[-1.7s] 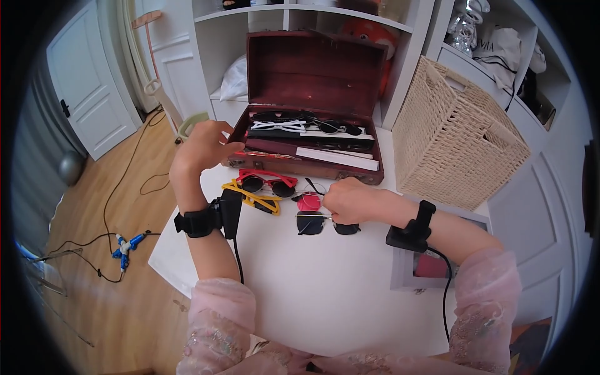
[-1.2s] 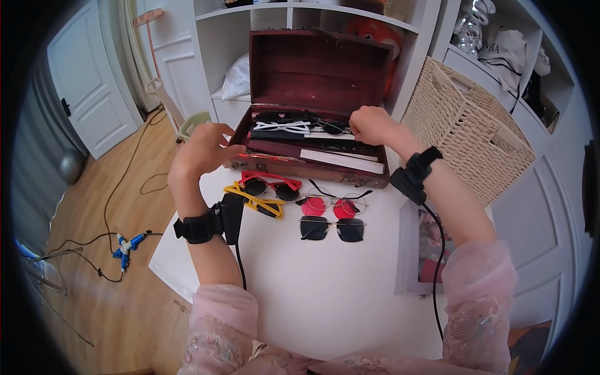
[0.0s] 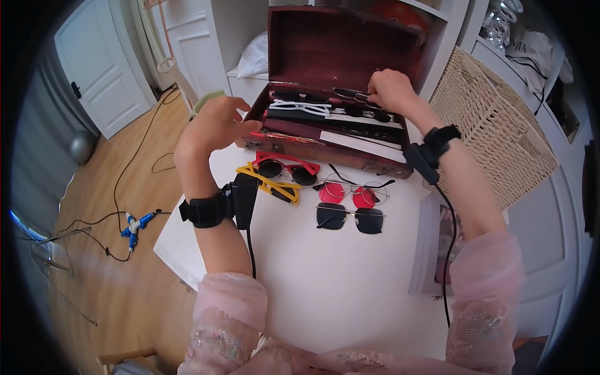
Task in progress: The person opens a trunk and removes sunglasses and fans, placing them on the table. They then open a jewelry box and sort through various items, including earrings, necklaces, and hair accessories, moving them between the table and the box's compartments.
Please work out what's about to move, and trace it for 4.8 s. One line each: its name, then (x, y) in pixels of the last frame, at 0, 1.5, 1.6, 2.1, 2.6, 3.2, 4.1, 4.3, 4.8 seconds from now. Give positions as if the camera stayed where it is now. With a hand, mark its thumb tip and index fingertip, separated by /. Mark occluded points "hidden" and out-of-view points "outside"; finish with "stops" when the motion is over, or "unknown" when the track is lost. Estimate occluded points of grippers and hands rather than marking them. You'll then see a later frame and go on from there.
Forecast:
thin silver wire-frame glasses: (356, 97) (285, 171) stops
clear round glasses with dark temple tips: hidden hidden hidden (367, 127) (368, 128) (369, 127) (341, 200) (339, 207) (341, 211)
right hand: (373, 99)/(374, 94) (367, 120)/(368, 118) (382, 123)/(380, 121) (385, 131)/(378, 128) (386, 138)/(381, 131) (391, 135)/(387, 130) (366, 203)/(360, 197) (362, 208)/(354, 194) (363, 221)/(360, 199)

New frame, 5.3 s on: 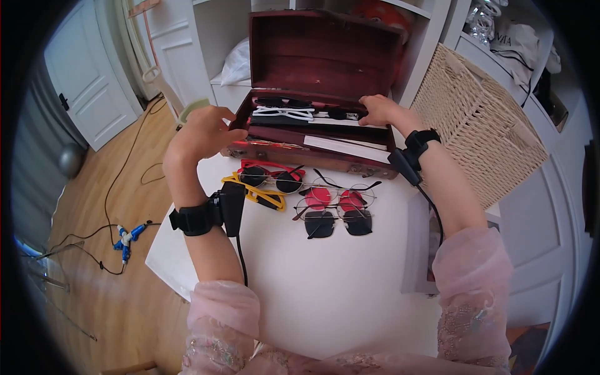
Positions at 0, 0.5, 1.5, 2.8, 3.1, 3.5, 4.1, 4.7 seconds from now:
round dark sunglasses: (349, 115) (348, 115) (348, 133) (343, 208) stops
white-framed sunglasses: (283, 113) (283, 113) (283, 113) (283, 113) (283, 113) (284, 117) (277, 149) (256, 197)
left hand: (241, 134)/(232, 121) (242, 135)/(231, 122) (240, 134)/(231, 123) (240, 135)/(229, 123) (239, 135)/(227, 122) (238, 135)/(227, 121) (236, 134)/(224, 122) (231, 135)/(219, 120)
right hand: (362, 125)/(363, 105) (358, 120)/(362, 110) (358, 124)/(360, 113) (326, 138)/(321, 130) (306, 124)/(301, 109) (317, 126)/(314, 120) (321, 163)/(321, 152) (284, 207)/(283, 199)

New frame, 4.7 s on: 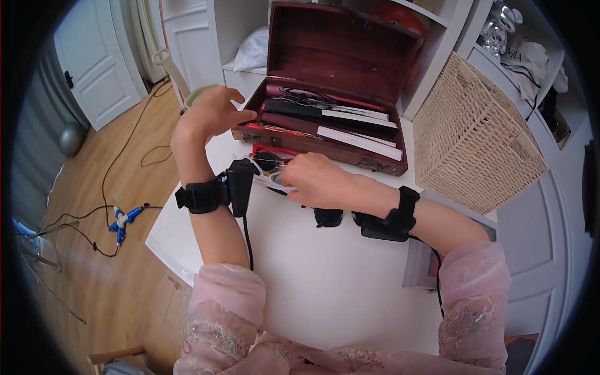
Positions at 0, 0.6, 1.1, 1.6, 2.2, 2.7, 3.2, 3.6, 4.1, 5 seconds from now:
white-framed sunglasses: (274, 180) (272, 190) (270, 200) stops
black thick-framed sunglasses: (307, 97) (307, 97) (307, 97) (313, 92) (300, 107) (275, 162) (279, 167) (285, 169) stops
thin clear metal-frame glasses: hidden hidden hidden hidden hidden (306, 102) (306, 102) (306, 102) (304, 103) (320, 112)
right hand: (296, 194)/(296, 185) (287, 205)/(287, 196) (320, 104)/(322, 85) (332, 110)/(332, 100) (332, 117)/(337, 110) (304, 170)/(308, 163) (297, 187)/(300, 175) (319, 109)/(320, 102) (315, 121)/(317, 105) (338, 116)/(336, 113)

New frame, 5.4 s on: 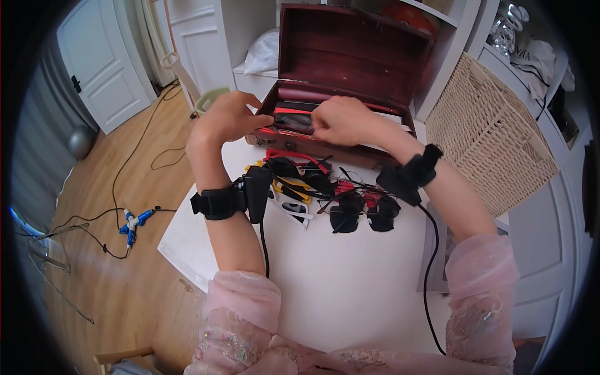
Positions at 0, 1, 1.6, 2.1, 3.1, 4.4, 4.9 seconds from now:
thin clear metal-frame glasses: (295, 123) (298, 208) (298, 208) (298, 208) hidden hidden hidden
gold-framed amber sunglasses: (286, 133) (288, 133) (293, 127) (285, 138) (294, 199) stops
red oval sunglasses: hidden hidden hidden hidden hidden (317, 170) (353, 167)
right hand: (325, 133)/(329, 132) (312, 132)/(313, 131) (315, 134)/(315, 132) (320, 144)/(320, 141) (334, 137)/(334, 133) (365, 151)/(362, 153) (396, 156)/(395, 155)

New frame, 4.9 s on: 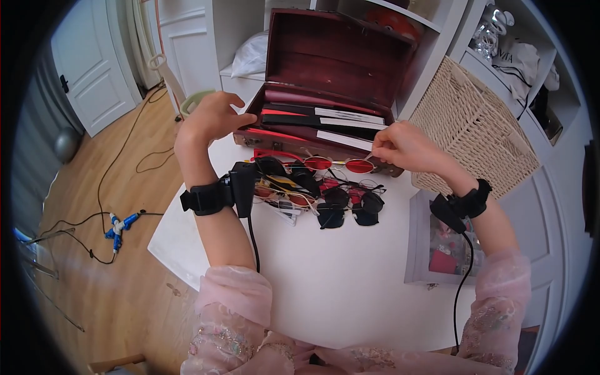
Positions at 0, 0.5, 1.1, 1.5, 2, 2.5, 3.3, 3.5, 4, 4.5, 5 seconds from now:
red oval sunglasses: (338, 164) (351, 232) (356, 231) stops
left hand: (251, 120)/(237, 107) (249, 120)/(237, 106) (252, 121)/(239, 107) (249, 121)/(238, 107) (279, 131)/(263, 115) (300, 150)/(292, 132) (314, 162)/(307, 145) (315, 160)/(307, 142) (311, 155)/(303, 138) (317, 135)/(312, 127) (325, 123)/(323, 115)
right hand: (379, 153)/(378, 153) (392, 209)/(394, 211) (388, 219)/(394, 213) (391, 220)/(392, 206) (432, 197)/(427, 189) (428, 205)/(432, 197) (429, 198)/(430, 194) stops

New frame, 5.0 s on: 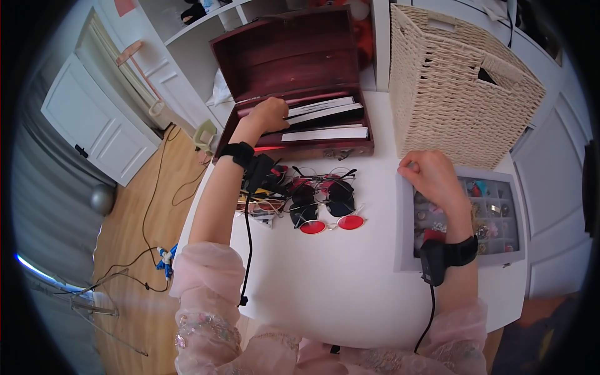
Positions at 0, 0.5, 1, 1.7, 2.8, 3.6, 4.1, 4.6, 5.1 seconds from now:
black and white folding fan: (298, 120) (308, 116) (301, 107) (278, 243) (285, 241) stops
maroon and white folding fan: (296, 137) (296, 137) (296, 137) (296, 137) (296, 137) (304, 128) (306, 189) (282, 267) (283, 260)
left hand: (285, 125)/(284, 118) (300, 122)/(306, 112) (278, 119)/(287, 97) (268, 251)/(272, 240) (291, 140)/(299, 128) (295, 139)/(303, 119) (279, 204)/(287, 175) (274, 279)/(278, 263) (274, 271)/(278, 258)

